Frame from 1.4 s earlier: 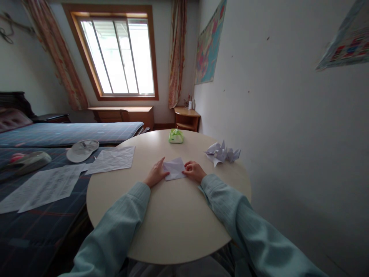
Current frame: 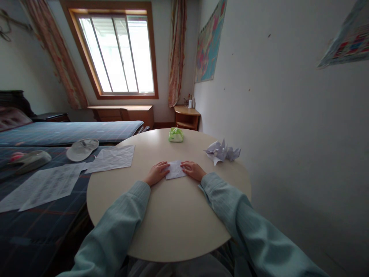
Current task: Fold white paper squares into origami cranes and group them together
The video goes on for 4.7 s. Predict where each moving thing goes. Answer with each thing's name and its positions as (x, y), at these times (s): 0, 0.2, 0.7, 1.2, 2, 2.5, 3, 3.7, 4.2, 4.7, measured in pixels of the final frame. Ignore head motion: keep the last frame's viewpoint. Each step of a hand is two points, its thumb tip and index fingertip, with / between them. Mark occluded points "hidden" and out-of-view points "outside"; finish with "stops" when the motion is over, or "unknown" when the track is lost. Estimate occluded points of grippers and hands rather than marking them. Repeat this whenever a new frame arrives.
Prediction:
folded white paper sheet: (175, 170) (175, 170) (175, 170) (177, 173) (180, 178) (174, 173) (173, 171) (178, 168) (178, 171) (174, 172)
left hand: (169, 171)/(171, 165) (169, 171)/(171, 165) (169, 171)/(170, 165) (167, 166)/(170, 166) (170, 172)/(170, 171) (164, 166)/(164, 167) (162, 160)/(166, 167) (169, 172)/(172, 169) (163, 171)/(171, 169) (172, 170)/(173, 166)
right hand: (183, 171)/(179, 167) (183, 171)/(179, 167) (183, 171)/(180, 167) (182, 173)/(180, 163) (182, 173)/(179, 165) (180, 174)/(178, 167) (179, 180)/(177, 165) (188, 164)/(193, 153) (186, 166)/(186, 168) (183, 172)/(182, 170)

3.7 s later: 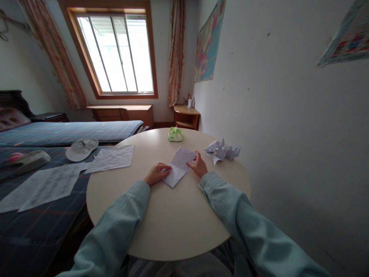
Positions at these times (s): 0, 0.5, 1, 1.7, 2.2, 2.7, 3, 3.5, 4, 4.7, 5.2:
folded white paper sheet: (178, 167) (177, 171) (174, 171) (174, 171) (175, 171) (174, 169) (172, 169) stops
right hand: (187, 163)/(192, 152) (186, 165)/(185, 167) (183, 171)/(182, 169) (183, 171)/(184, 162) (185, 168)/(186, 156) (182, 168)/(179, 165) (182, 170)/(178, 167) (177, 175)/(173, 176) stops

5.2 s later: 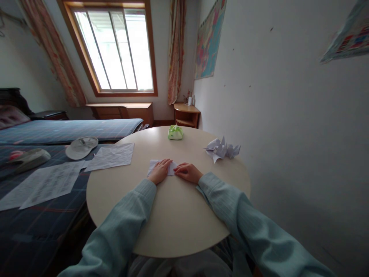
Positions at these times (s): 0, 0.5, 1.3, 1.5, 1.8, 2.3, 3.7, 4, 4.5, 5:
folded white paper sheet: (171, 168) (171, 168) (171, 167) (171, 168) (169, 175) (171, 172) (179, 170) (178, 169) (179, 166) (175, 168)
left hand: (167, 167)/(172, 161) (173, 168)/(173, 162) (170, 166)/(169, 159) (170, 168)/(170, 161) (173, 171)/(169, 164) (169, 161)/(168, 164) (169, 170)/(174, 167) (171, 169)/(176, 168) (174, 171)/(175, 166) (173, 170)/(174, 164)
right hand: (176, 174)/(174, 175) (177, 171)/(174, 172) (188, 165)/(184, 164) (189, 165)/(185, 163) (185, 165)/(185, 160) (178, 167)/(179, 167) (190, 159)/(191, 154) (186, 165)/(188, 158) (188, 162)/(187, 151) (182, 171)/(178, 172)

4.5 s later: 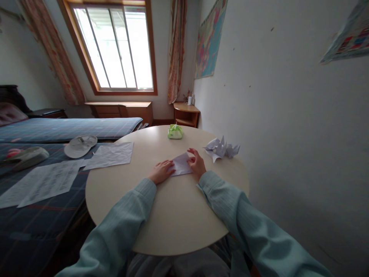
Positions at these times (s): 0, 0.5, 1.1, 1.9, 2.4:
right hand: (188, 161)/(187, 150) (182, 170)/(178, 171) (181, 171)/(177, 173) stops

